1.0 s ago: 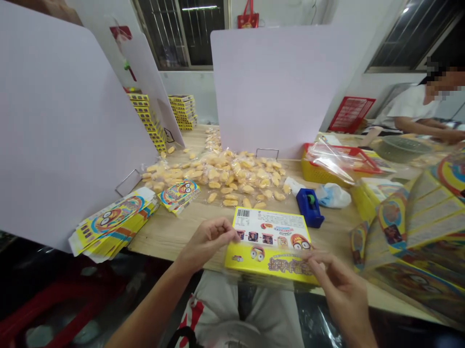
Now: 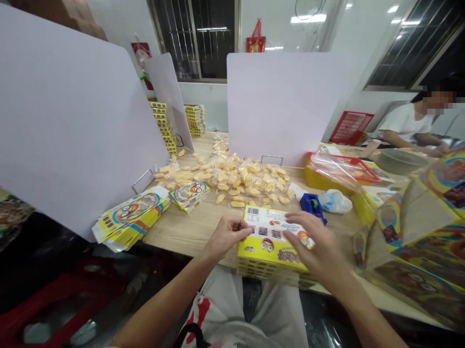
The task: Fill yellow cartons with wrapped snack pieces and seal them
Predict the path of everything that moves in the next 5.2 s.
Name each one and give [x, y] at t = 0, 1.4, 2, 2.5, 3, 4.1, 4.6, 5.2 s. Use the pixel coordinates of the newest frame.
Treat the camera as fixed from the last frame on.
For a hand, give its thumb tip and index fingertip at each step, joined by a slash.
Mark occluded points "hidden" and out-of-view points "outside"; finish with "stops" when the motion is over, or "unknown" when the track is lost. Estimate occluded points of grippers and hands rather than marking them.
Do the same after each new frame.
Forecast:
stack of yellow cartons in clear plastic wrap: [275, 242] [278, 243] [274, 237] [272, 242] [281, 240] [284, 241] [287, 242] [283, 246]
left hand: [256, 230]/[248, 237] [248, 247]/[250, 250] [253, 249]/[254, 255] [245, 250]/[247, 255] [248, 242]/[249, 245] [252, 242]/[250, 243] [249, 244]/[247, 243] [248, 250]/[242, 225]
right hand: [288, 231]/[287, 223] [257, 255]/[246, 252] [251, 249]/[253, 256] [262, 215]/[263, 222] unknown

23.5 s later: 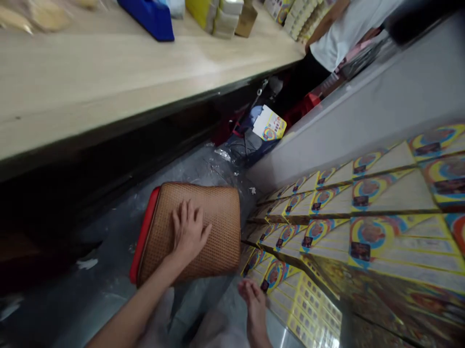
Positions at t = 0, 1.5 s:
left hand: [210, 226]/[205, 211] [208, 205]/[198, 192]
right hand: [247, 280]/[242, 279] [265, 215]/[265, 210]

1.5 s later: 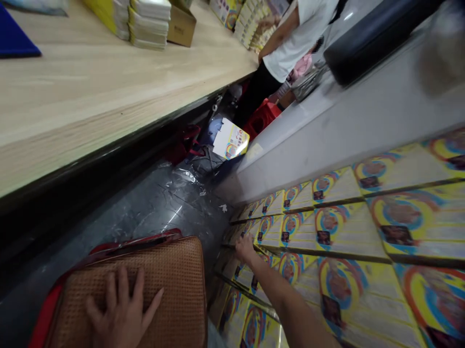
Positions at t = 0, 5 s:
right hand: [239, 252]/[238, 244] outside

